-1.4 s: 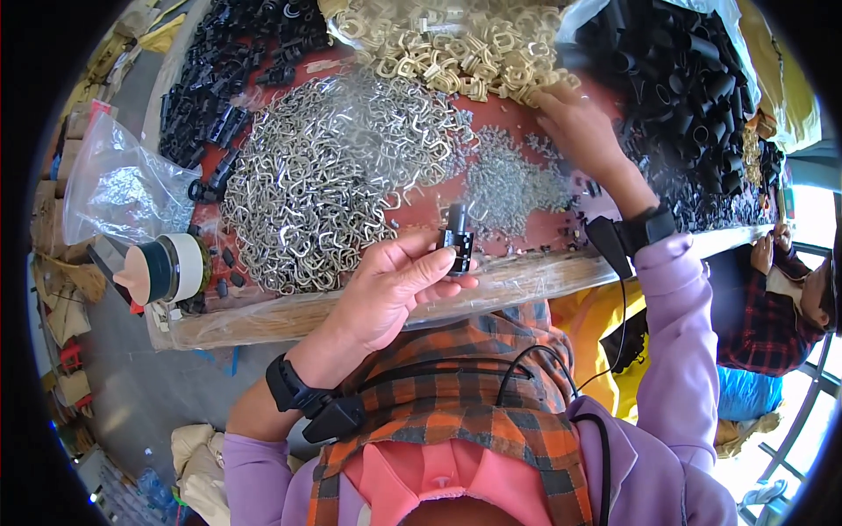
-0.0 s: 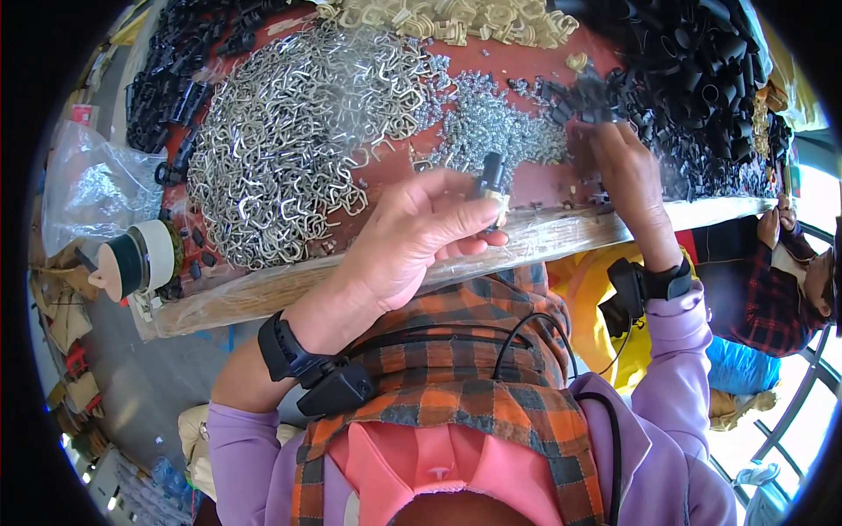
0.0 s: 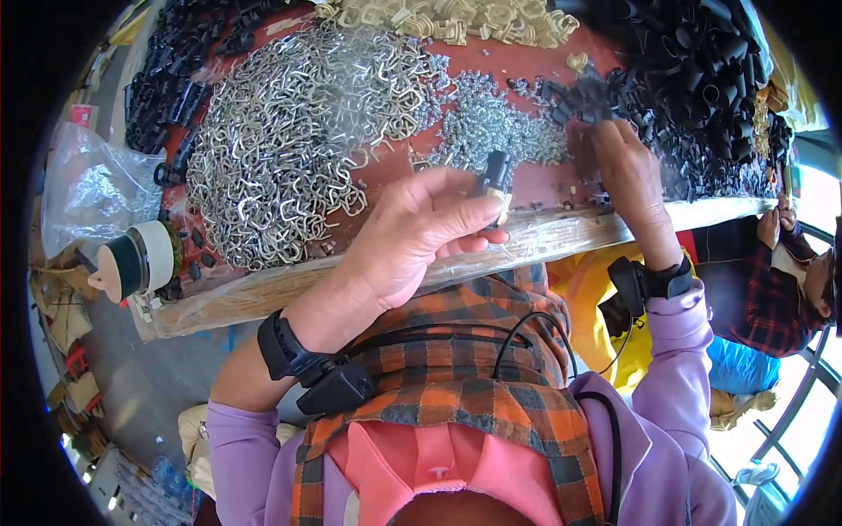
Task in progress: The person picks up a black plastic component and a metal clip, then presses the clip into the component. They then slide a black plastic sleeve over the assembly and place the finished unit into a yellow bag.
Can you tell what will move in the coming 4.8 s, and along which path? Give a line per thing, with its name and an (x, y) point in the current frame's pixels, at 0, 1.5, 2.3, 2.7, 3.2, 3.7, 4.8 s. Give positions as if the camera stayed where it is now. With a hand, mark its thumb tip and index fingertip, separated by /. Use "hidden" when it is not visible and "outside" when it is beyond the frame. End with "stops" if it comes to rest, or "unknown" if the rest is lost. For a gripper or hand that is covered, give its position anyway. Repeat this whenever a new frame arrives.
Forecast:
black plastic component with stem: (496, 187) (548, 211) (525, 221) (521, 213) (511, 247) hidden hidden
beige clip: (499, 206) (541, 217) (509, 223) (503, 211) (508, 245) hidden hidden
black plastic sleeve with lever: hidden (687, 78) (632, 216) (600, 189) (559, 258) (554, 278) (661, 256)
left hand: (490, 199)/(495, 195) (540, 206)/(545, 212) (511, 223)/(515, 209) (511, 210)/(516, 195) (516, 251)/(511, 231) (519, 267)/(515, 259) (257, 156)/(265, 123)
right hand: (601, 143)/(599, 132) (681, 79)/(701, 70) (630, 236)/(639, 183) (618, 224)/(573, 164) (536, 286)/(543, 235) (530, 307)/(538, 258) (648, 270)/(669, 221)

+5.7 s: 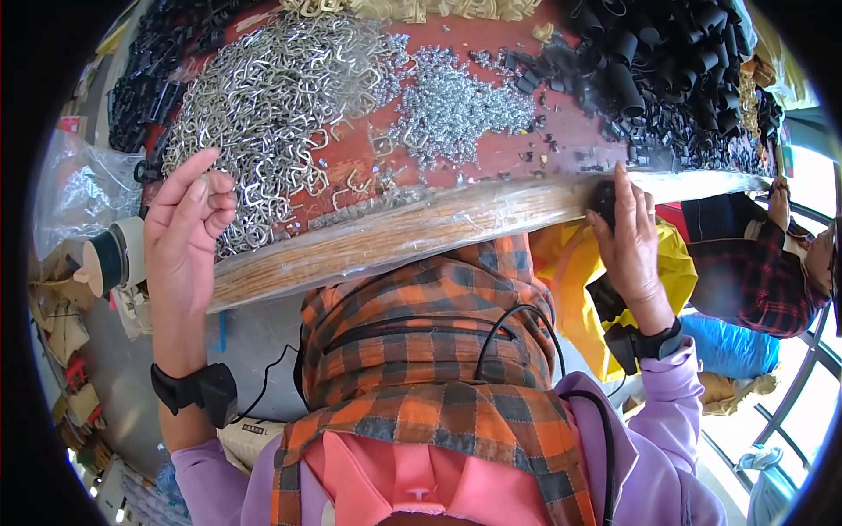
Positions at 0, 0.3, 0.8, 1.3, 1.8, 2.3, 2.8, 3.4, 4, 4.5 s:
black plastic sleeve with lever: (605, 204) (604, 191) (621, 223) (634, 249) (647, 285) hidden hidden hidden hidden hidden
black plastic component with stem: hidden hidden hidden hidden hidden hidden (132, 101) (276, 139) (393, 154) (446, 187)
left hand: (196, 186)/(212, 151) (195, 189)/(212, 154) (162, 174)/(180, 137) (111, 142)/(121, 123) (111, 139)/(121, 119) (163, 126)/(161, 123) (141, 108)/(135, 96) (225, 114)/(254, 109) (393, 159)/(417, 157) (417, 193)/(449, 173)
right hand: (600, 206)/(620, 165) (606, 187)/(624, 188) (586, 187)/(608, 183) (621, 248)/(642, 235) (633, 274)/(653, 275) (641, 292)/(660, 290) (658, 178)/(668, 166) (493, 170)/(496, 161) (489, 186)/(496, 181) (457, 210)/(458, 205)

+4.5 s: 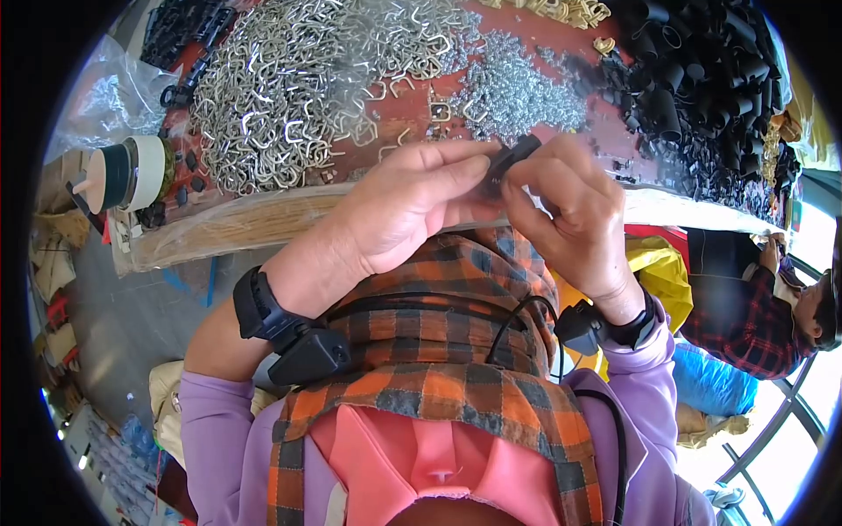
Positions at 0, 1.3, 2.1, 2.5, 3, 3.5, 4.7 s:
black plastic component with stem: (509, 162) (474, 167) (464, 166) (463, 168) (474, 184) (479, 186) (455, 99)
left hand: (482, 161)/(509, 150) (458, 182)/(481, 176) (438, 179)/(469, 162) (437, 179)/(467, 167) (452, 203)/(475, 177) unknown
right hand: (516, 185)/(521, 180) (482, 198)/(482, 189) (480, 238)/(478, 201) (469, 235)/(465, 185) (472, 266)/(477, 208) (463, 259)/(482, 193) (512, 94)/(517, 98)

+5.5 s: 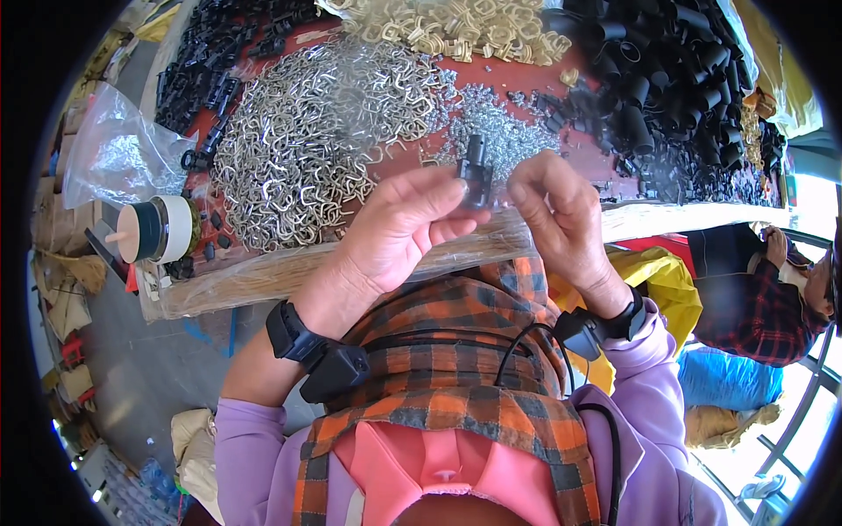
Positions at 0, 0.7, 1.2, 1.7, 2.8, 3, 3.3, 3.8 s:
black plastic component with stem: (475, 175) (482, 204) (486, 197) (459, 190) (495, 220) (481, 206) stops
beige clip: (568, 76) (568, 76) (555, 105) (535, 148) (492, 226) (476, 211) stops
black plastic sleeve with lever: hidden hidden hidden hidden (778, 243) (778, 243) (778, 243) (753, 226)
left hand: (452, 187)/(475, 179) (467, 219)/(484, 210) (467, 212)/(481, 204) (447, 205)/(457, 189) (481, 219)/(491, 210) (473, 205)/(484, 203) (470, 202)/(477, 201) (474, 196)/(476, 196)
right hand: (511, 191)/(517, 188) (495, 225)/(506, 221) (580, 90)/(579, 80) (548, 143)/(542, 141) (561, 237)/(573, 194) (716, 245)/(740, 241) (744, 256)/(766, 257) (736, 221)/(755, 218)

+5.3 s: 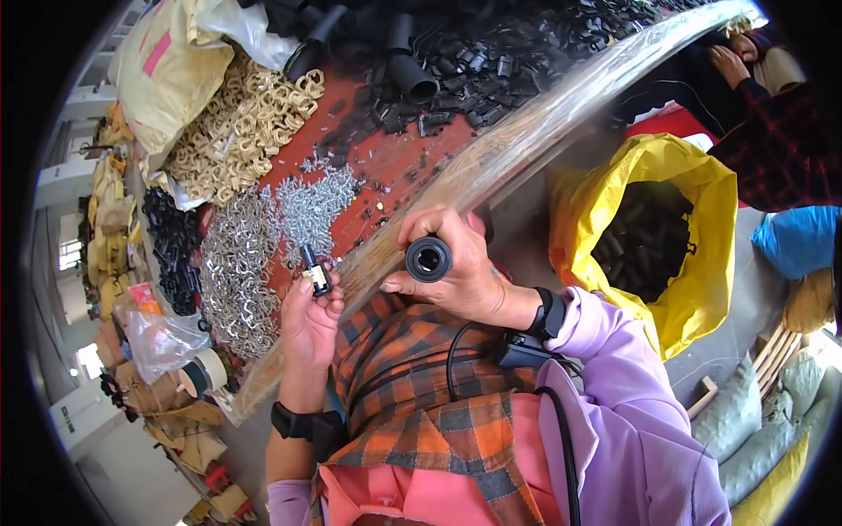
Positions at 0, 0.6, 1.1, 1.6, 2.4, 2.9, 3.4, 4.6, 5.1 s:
black plastic component with stem: hidden (315, 270) (304, 279) (274, 299) (303, 306) (290, 319) (280, 296) (283, 283) (292, 290)
beige clip: hidden (316, 276) (307, 285) (274, 305) (300, 313) (288, 325) (284, 305) (291, 292) (300, 296)
black plastic sleeve with lever: (428, 259) (617, 238) hidden hidden hidden hidden hidden hidden hidden
small black plastic cap: hidden hidden hidden hidden hidden hidden hidden (300, 254) (302, 295)
right hand: (387, 288)/(419, 242) (598, 219)/(611, 218) (634, 195)/(645, 180) (291, 213)/(284, 202) (344, 319)/(346, 303) (307, 328)/(298, 308) (328, 150)/(314, 143) (301, 257)/(289, 236) (309, 312)/(295, 280)

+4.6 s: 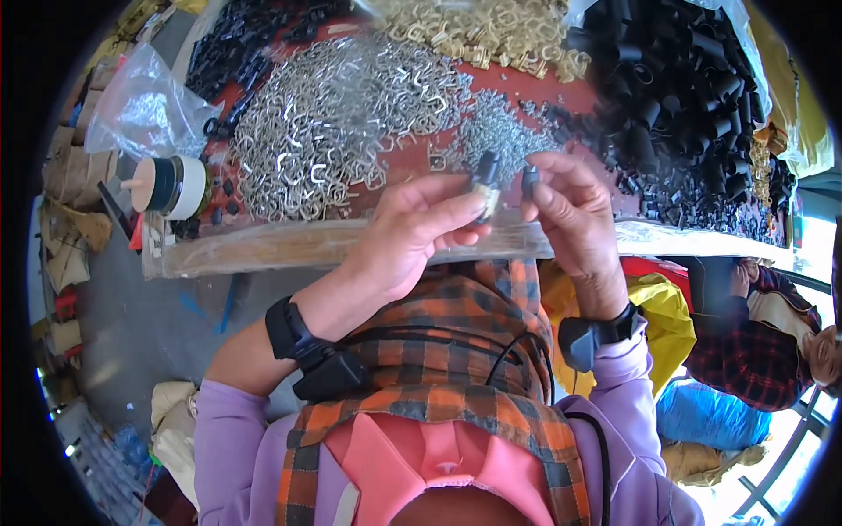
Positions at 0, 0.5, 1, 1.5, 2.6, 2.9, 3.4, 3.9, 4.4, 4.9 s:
black plastic component with stem: (484, 185) (495, 202) (501, 215) (485, 224) hidden hidden hidden hidden hidden hidden
beige clip: (484, 201) (490, 213) (495, 225) (479, 233) hidden hidden hidden hidden hidden hidden
small black plastic cap: (530, 183) (503, 216) (500, 231) hidden hidden hidden hidden hidden hidden hidden
black plastic sleeve with lever: (641, 149) (641, 149) (645, 154) (725, 203) (518, 270) (539, 307) (670, 309) (662, 334) hidden hidden
black plastic component with stem: hidden hidden hidden hidden hidden hidden hidden hidden (226, 67) (384, 143)
left hand: (472, 196)/(487, 189) (483, 217)/(499, 211) (485, 211)/(499, 219) (476, 221)/(490, 218) (501, 256)/(504, 235) (523, 278)/(531, 239) (475, 181)/(457, 144) (220, 60)/(219, 55) (233, 70)/(215, 62) (377, 149)/(404, 128)
right hand: (539, 188)/(529, 157) (493, 237)/(510, 198) (645, 160)/(660, 139) (737, 218)/(733, 191) (493, 296)/(506, 243) (516, 355)/(508, 248) (664, 303)/(670, 289) (670, 322)/(666, 311) (665, 269)/(670, 258) (518, 205)/(521, 195)

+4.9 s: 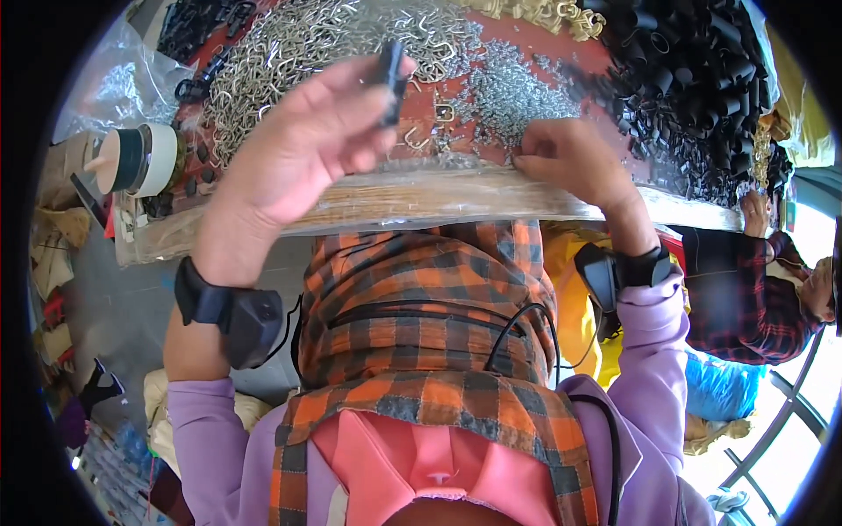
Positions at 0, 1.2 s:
black plastic component with stem: (388, 83) (497, 171)
left hand: (380, 88)/(411, 68) (480, 166)/(504, 166)
right hand: (528, 161)/(530, 152) (513, 198)/(515, 187)

